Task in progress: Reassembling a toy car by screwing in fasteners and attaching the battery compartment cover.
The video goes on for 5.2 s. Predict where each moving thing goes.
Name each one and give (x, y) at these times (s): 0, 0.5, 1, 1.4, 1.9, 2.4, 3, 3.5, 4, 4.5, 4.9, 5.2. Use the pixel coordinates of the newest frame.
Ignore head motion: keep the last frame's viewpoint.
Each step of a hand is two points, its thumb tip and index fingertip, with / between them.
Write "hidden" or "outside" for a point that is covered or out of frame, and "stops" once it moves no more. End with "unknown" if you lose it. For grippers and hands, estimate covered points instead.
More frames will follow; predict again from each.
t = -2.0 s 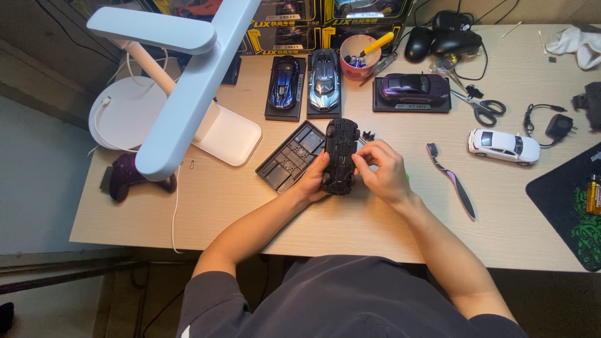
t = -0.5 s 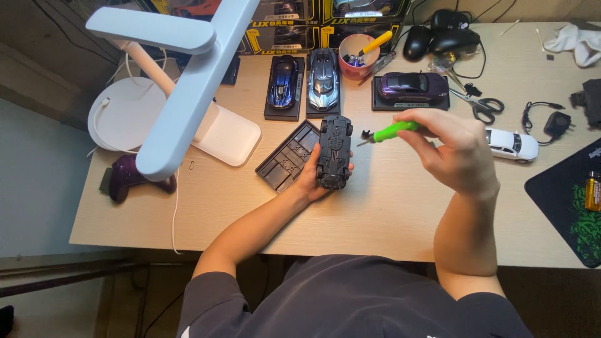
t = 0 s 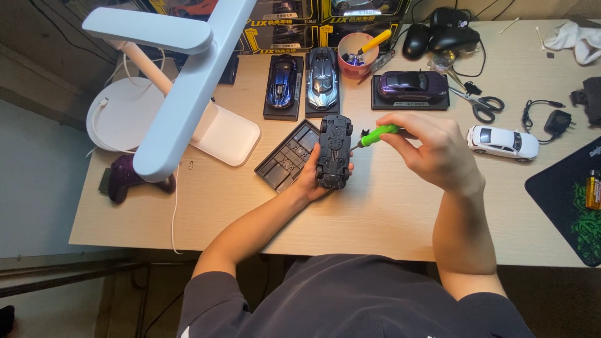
left hand: (315, 141)/(349, 148) (315, 140)/(350, 148) (318, 141)/(352, 150) (328, 144)/(345, 149) (326, 140)/(350, 153) (324, 139)/(352, 152) (324, 137)/(352, 151) (331, 145)/(344, 148) (335, 148)/(345, 149) (333, 146)/(344, 147) (327, 144)/(338, 146) (328, 142)/(339, 144)
right hand: (384, 131)/(381, 123) (386, 130)/(384, 118) (382, 134)/(389, 126) (386, 122)/(415, 134) (383, 128)/(409, 136) (385, 135)/(398, 126) (390, 126)/(412, 133) (388, 129)/(412, 131) (388, 131)/(403, 127) (393, 138)/(403, 131) (393, 141)/(406, 138) (393, 143)/(401, 136)

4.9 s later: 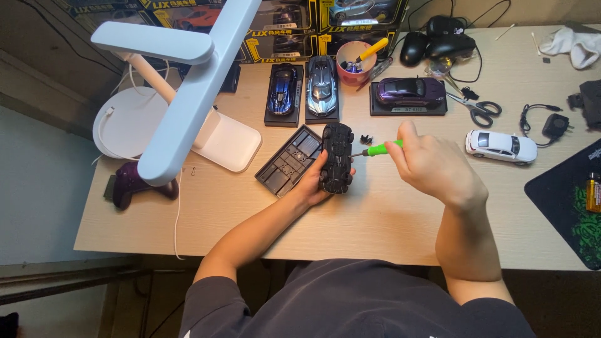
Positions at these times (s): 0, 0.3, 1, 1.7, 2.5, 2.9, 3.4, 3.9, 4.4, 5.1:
left hand: (327, 150)/(338, 152) (328, 148)/(338, 150) (335, 154)/(342, 155) (336, 156)/(343, 154) (330, 153)/(339, 151) (329, 151)/(339, 149) (337, 159)/(343, 155) (339, 160)/(344, 158) (332, 155)/(339, 153) (330, 154)/(336, 152)
right hand: (391, 147)/(403, 144) (390, 149)/(398, 142) (389, 154)/(403, 137) (385, 140)/(414, 146) (390, 143)/(411, 150) (385, 139)/(407, 143) (383, 137)/(403, 137) (382, 138)/(412, 147) (382, 141)/(407, 144) (389, 156)/(397, 144)

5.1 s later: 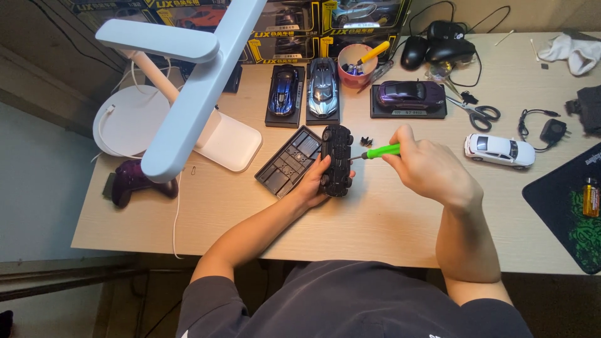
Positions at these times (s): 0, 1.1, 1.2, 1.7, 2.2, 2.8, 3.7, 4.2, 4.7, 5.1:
right hand: (390, 158)/(398, 146) (388, 160)/(397, 145) (392, 163)/(397, 153) (387, 160)/(400, 154) (382, 156)/(399, 147) (377, 156)/(402, 155) (382, 159)/(396, 146) (384, 154)/(397, 137) (381, 158)/(398, 143) (379, 153)/(394, 136)

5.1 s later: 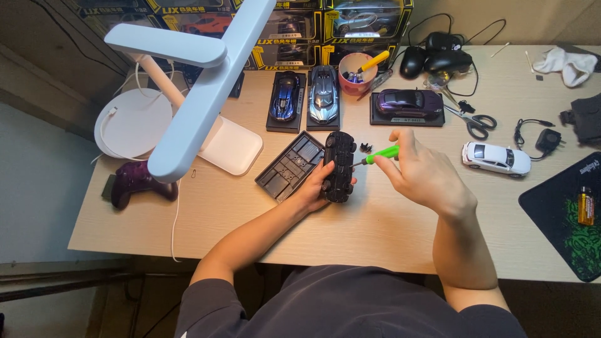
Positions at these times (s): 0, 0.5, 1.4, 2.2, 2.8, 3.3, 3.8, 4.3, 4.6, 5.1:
black toy car: (338, 166) (337, 166) (337, 166) (341, 166) (342, 167) (341, 166) (341, 166) (358, 220) (360, 221) (360, 213)
green-handled screwdriver: (377, 157) (377, 156) (377, 161) (396, 161) (397, 167) (374, 159) (373, 152) (425, 116) (328, 148) (350, 122)
left hand: (335, 161)/(341, 159) (334, 161)/(339, 160) (334, 162)/(339, 160) (330, 155)/(355, 161) (331, 156)/(358, 168) (329, 156)/(356, 157) (327, 152)/(353, 164) (352, 220)/(372, 220) (359, 221)/(375, 219) (358, 206)/(374, 204)
right hand: (380, 159)/(394, 142) (382, 158)/(395, 144) (379, 161)/(399, 158) (413, 170)/(414, 149) (411, 176)/(412, 157) (385, 168)/(388, 151) (386, 155)/(385, 146) (426, 94)/(421, 105) (308, 155)/(313, 156) (336, 131)/(339, 131)

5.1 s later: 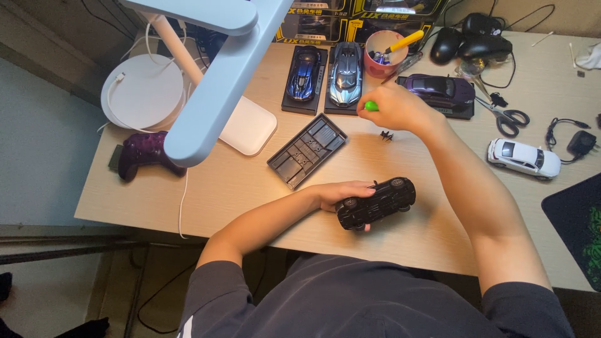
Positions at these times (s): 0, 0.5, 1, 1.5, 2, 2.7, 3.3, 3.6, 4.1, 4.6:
black toy car: (377, 204) (374, 213) (375, 216) (376, 215) (375, 214) (376, 200) (368, 178) stops
green-handled screwdriver: (374, 106) (430, 124) (366, 135) (357, 129) (359, 128) (377, 111) (397, 150) (392, 151) (392, 149) (389, 159)
left hand: (375, 196)/(392, 196) (373, 210)/(386, 211) (374, 216)/(388, 218) (375, 215)/(388, 216) (374, 216)/(386, 217) (375, 181)/(388, 199) (365, 149)/(386, 172) (365, 149)/(386, 172) (366, 151)/(387, 167) (364, 151)/(386, 167)
right hand: (358, 114)/(361, 115) (418, 133)/(414, 126) (349, 139)/(342, 133) (343, 137)/(342, 132) (349, 133)/(346, 129) (362, 114)/(363, 112) (375, 163)/(372, 157) (371, 167)/(370, 160) (370, 164)/(371, 159) (372, 162)/(374, 160)

